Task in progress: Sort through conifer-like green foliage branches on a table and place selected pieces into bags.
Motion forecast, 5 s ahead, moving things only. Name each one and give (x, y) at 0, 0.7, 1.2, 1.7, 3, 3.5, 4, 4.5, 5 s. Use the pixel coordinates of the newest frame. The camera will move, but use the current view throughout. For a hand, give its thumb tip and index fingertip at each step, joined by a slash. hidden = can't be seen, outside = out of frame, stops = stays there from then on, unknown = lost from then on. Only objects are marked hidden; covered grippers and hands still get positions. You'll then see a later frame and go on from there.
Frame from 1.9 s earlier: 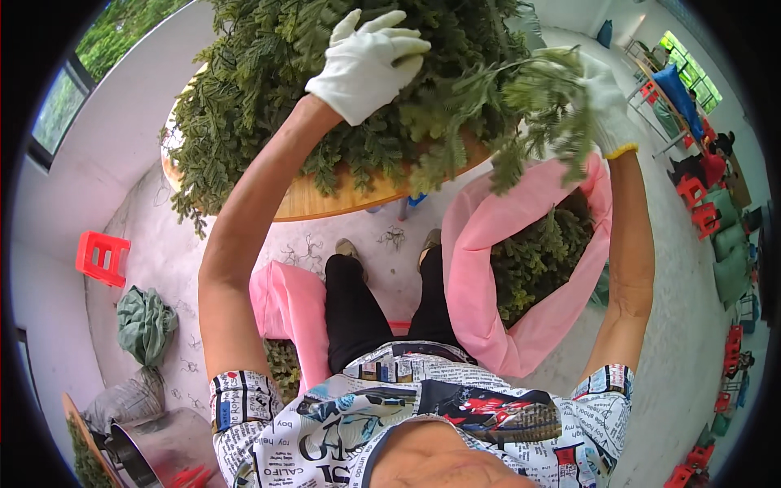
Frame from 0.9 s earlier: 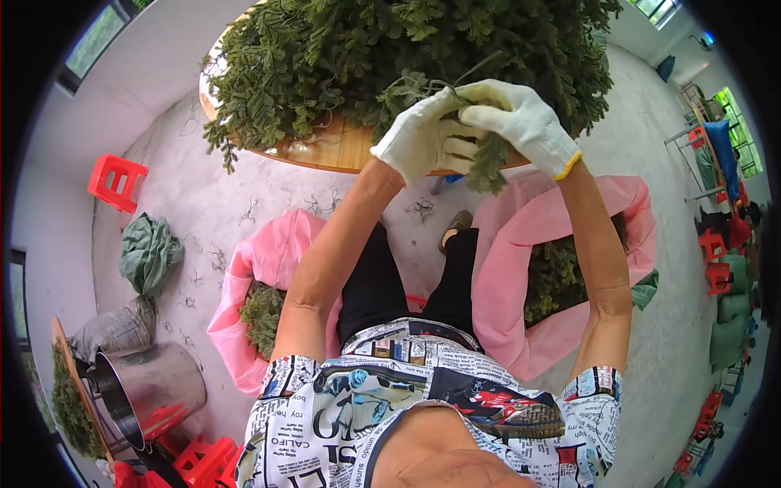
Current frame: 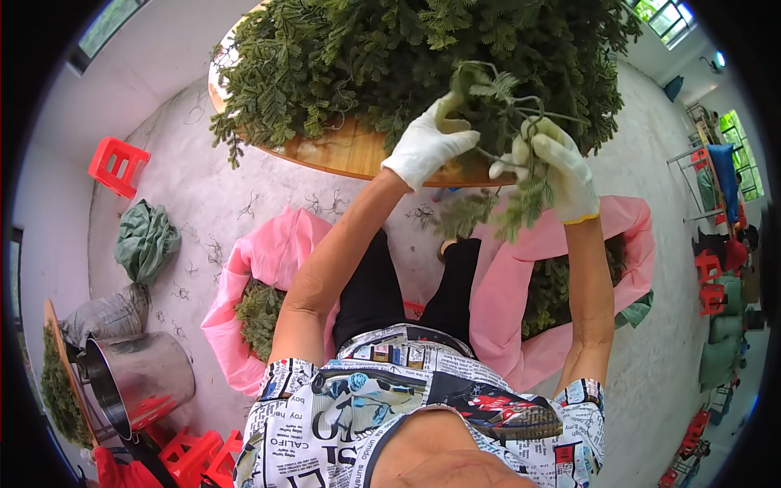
green conifer branch with wiry stem: (500, 134) (473, 114) (478, 94) (329, 93) (295, 124) (349, 138) (382, 141) (412, 210) (457, 169)
left hand: (467, 133)/(465, 119) (426, 118)/(450, 92) (371, 50)/(372, 43) (303, 42)/(310, 34) (259, 55)/(276, 39) (305, 51)/(326, 49) (319, 98)/(332, 73) (419, 141)/(424, 95) (452, 186)/(436, 124)
right hand: (539, 135)/(524, 128) (553, 129)/(544, 113) (622, 127)/(620, 111) (618, 111)/(609, 98) (483, 51)/(481, 52) (398, 156)/(397, 112) (477, 176)/(463, 155) (429, 168)/(423, 128) (475, 162)/(474, 144)

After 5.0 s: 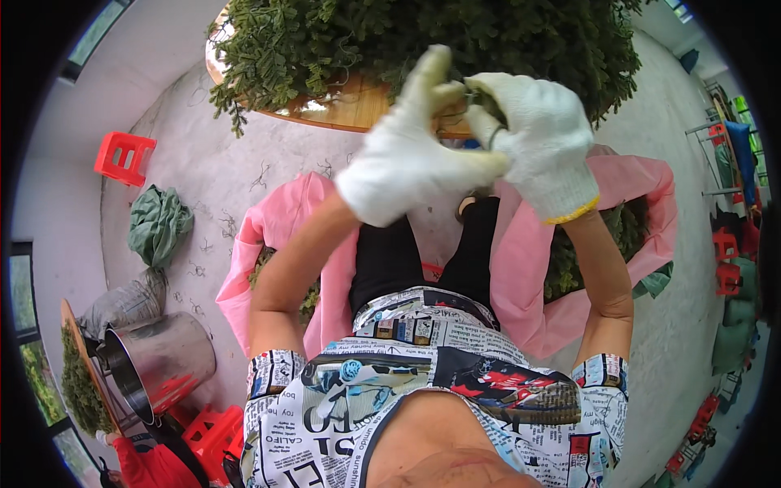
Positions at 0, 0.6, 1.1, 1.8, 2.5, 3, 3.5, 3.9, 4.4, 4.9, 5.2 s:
green conifer branch with wiry stem: (470, 116) (473, 159) (457, 326) (403, 152) (344, 218) (145, 226) hidden hidden hidden hidden hidden
green conifer branch with forked stem: hidden hidden hidden hidden hidden hidden hidden (448, 77) (482, 54) (434, 61) (439, 74)
left hand: (465, 133)/(444, 72) (501, 183)/(496, 165) (458, 345)/(426, 331) (371, 110)/(358, 172) (315, 168)/(316, 178) (123, 215)/(141, 208) (219, 184)/(208, 191) (484, 136)/(462, 81) (447, 2)/(460, 10) outside (351, 6)/(374, 5)
right hand: (489, 109)/(487, 90) (505, 126)/(511, 120) (512, 360)/(527, 357) (610, 233)/(632, 198) (346, 232)/(355, 232) (249, 249)/(250, 229) (425, 186)/(433, 155) (508, 83)/(499, 62) (533, 42)/(533, 30) (544, 52)/(540, 39) (552, 66)/(548, 50)

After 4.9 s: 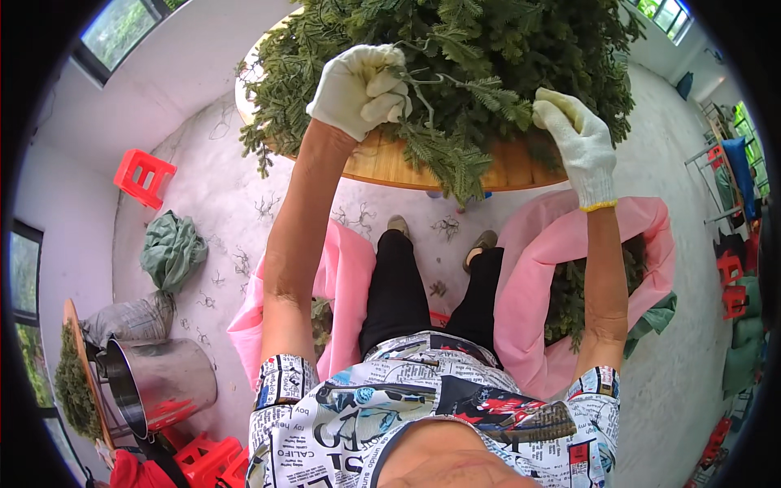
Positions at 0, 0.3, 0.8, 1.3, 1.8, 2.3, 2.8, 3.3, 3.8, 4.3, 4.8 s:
green conifer branch with forked stem: (445, 122) (449, 133) (454, 134) (497, 192) (494, 306) (454, 384) (486, 326) (504, 285) (510, 270) (517, 267) (510, 259)
pink bag of foliage: (576, 293) (576, 293) (576, 293) (576, 293) (576, 293) (576, 293) (576, 293) (587, 274) (582, 258) (586, 259) (581, 253)
left hand: (376, 50)/(395, 52) (375, 66)/(396, 68) (377, 103)/(391, 104) (381, 146)/(397, 138) (453, 301)/(494, 281) (425, 377)/(404, 354) (484, 279)/(459, 270) (533, 257)/(526, 264) (534, 213)/(531, 215) (544, 213)/(540, 214) (530, 203)/(528, 205)
right hand: (540, 107)/(537, 95) (546, 122)/(542, 106) (453, 192)/(476, 140) (512, 169)/(475, 186) (488, 343)/(484, 328) (476, 394)/(485, 377) (588, 253)/(607, 238) (545, 273)/(559, 270) (539, 273)/(547, 267) (588, 260)/(603, 254) (575, 228)/(594, 218)

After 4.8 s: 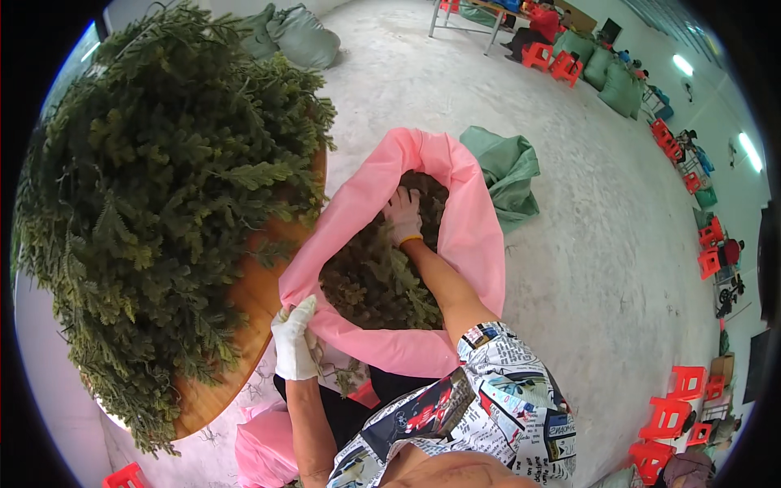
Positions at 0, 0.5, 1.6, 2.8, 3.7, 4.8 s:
green conifer branch with forked stem: (336, 366) (311, 373) (268, 431) (292, 410) outside hidden
pink bag of foliage: (393, 254) (397, 264) (419, 273) (410, 260) stops
left hand: (302, 305)/(303, 308) (284, 313)/(288, 320) (231, 373)/(243, 387) (240, 373)/(264, 375) outside (144, 410)/(135, 400)
right hand: (379, 217)/(383, 193) (388, 230)/(402, 214) (447, 213)/(449, 202) (335, 432)/(296, 398) (324, 453)/(321, 447) (89, 107)/(105, 68)

